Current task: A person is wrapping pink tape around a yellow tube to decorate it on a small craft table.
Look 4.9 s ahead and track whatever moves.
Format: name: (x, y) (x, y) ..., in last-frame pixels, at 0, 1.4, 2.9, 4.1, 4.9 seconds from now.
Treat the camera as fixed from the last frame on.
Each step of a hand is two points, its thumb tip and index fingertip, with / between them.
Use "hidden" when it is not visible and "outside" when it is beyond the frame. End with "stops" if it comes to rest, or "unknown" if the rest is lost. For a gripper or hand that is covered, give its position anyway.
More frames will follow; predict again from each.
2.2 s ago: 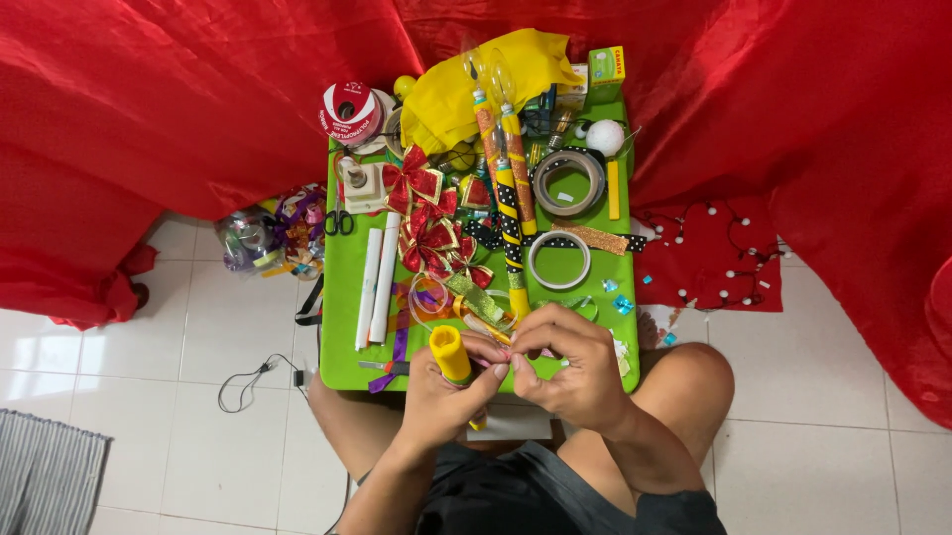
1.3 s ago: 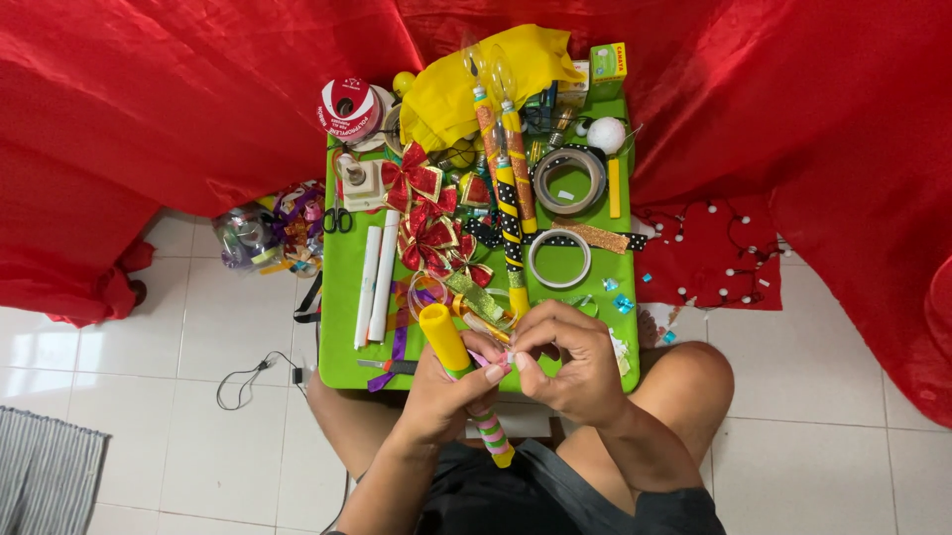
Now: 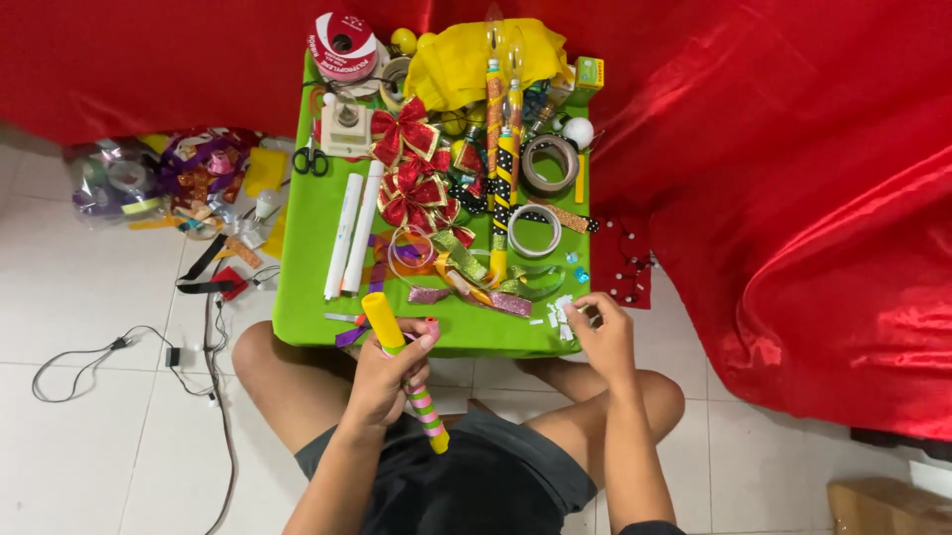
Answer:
yellow tube with pink and green stripes: (406, 373) (472, 409) (495, 383) (494, 365) (496, 361)
left hand: (435, 339)/(428, 328) (474, 352)/(496, 339) (471, 343)/(493, 329) (490, 352)/(479, 342) (476, 348)/(462, 336)
right hand: (565, 312)/(574, 312) (526, 353)/(531, 352) (510, 351)/(515, 350) (502, 352)/(505, 351) (519, 401)/(525, 360)

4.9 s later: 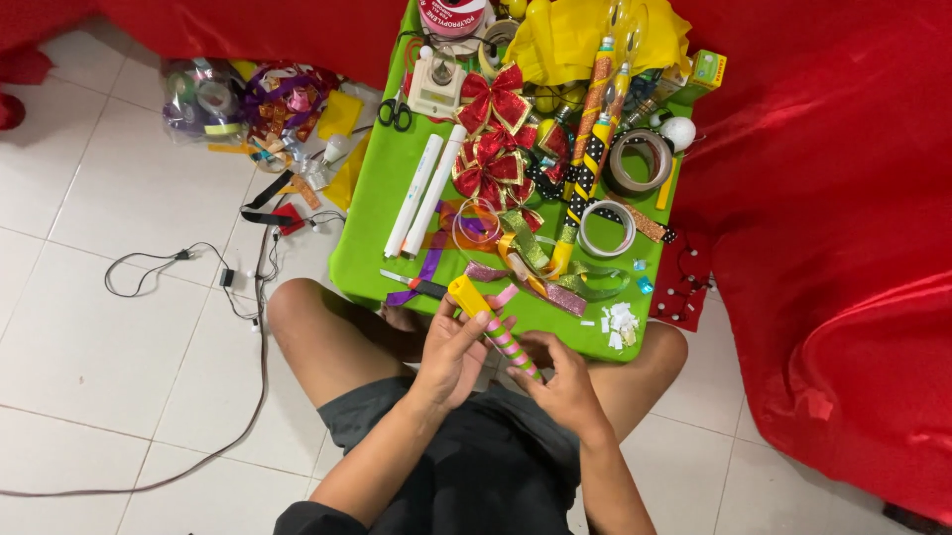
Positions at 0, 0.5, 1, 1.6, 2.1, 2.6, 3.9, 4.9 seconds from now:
yellow tube with pink and green stripes: (497, 331) (508, 339) (507, 345) (507, 358) (505, 365) (504, 356) (504, 381) (529, 336)
left hand: (486, 316)/(469, 300) (490, 340)/(479, 306) (491, 347)/(469, 317) (489, 365)/(471, 328) (485, 374)/(469, 335) (487, 360)/(466, 322) (480, 395)/(465, 350) (480, 330)/(493, 310)
right hand: (507, 375)/(521, 335) (531, 371)/(530, 349) (533, 379)/(529, 356) (538, 388)/(524, 367) (540, 391)/(523, 377) (529, 393)/(529, 362) (532, 411)/(524, 391) (572, 356)/(572, 335)

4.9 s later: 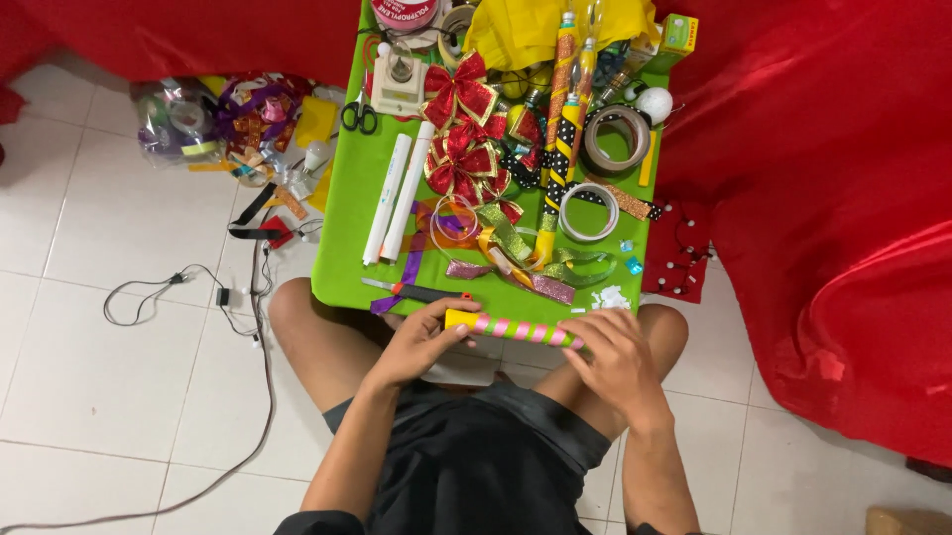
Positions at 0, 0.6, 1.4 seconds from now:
yellow tube with pink and green stripes: (516, 330) (585, 284) (513, 341)
left hand: (466, 328)/(479, 307) (518, 343)/(519, 320) (494, 346)/(485, 312)
right hand: (562, 345)/(559, 325) (564, 311)/(565, 281) (519, 372)/(524, 345)

